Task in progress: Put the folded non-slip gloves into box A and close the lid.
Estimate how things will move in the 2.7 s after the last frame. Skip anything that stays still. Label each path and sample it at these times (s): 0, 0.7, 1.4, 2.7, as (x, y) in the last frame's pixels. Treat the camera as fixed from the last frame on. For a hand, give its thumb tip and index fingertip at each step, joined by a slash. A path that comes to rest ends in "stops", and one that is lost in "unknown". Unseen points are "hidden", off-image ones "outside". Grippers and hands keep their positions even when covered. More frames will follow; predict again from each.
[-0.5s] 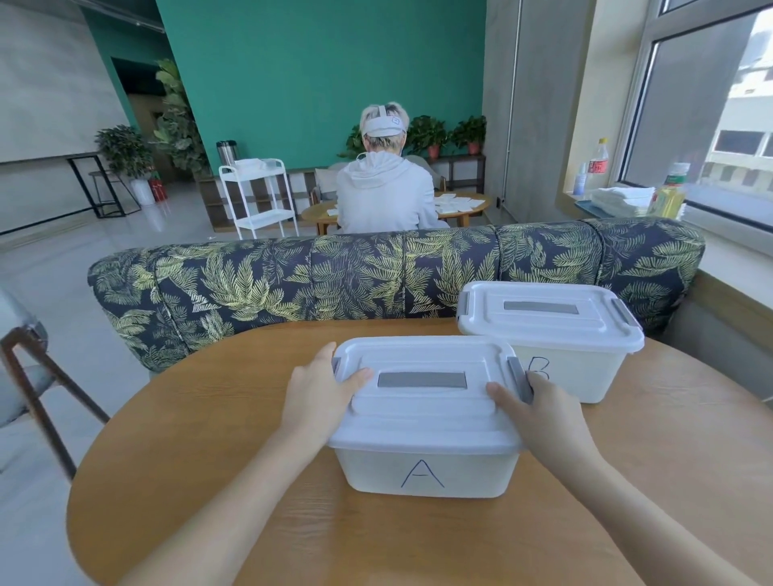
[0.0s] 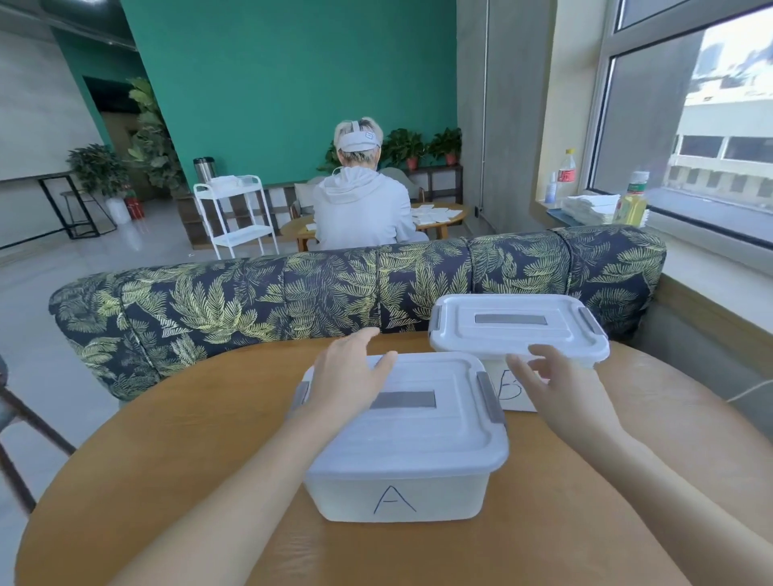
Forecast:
white lidded plastic box marked B: (517, 349) (519, 343) (448, 251) (386, 363)
left hand: (391, 348)/(376, 324) (468, 331)/(462, 315) (376, 211)/(376, 202) (349, 475)/(299, 417)
right hand: (511, 354)/(528, 348) (559, 329)/(589, 340) (538, 208)/(573, 186) (462, 476)/(483, 414)

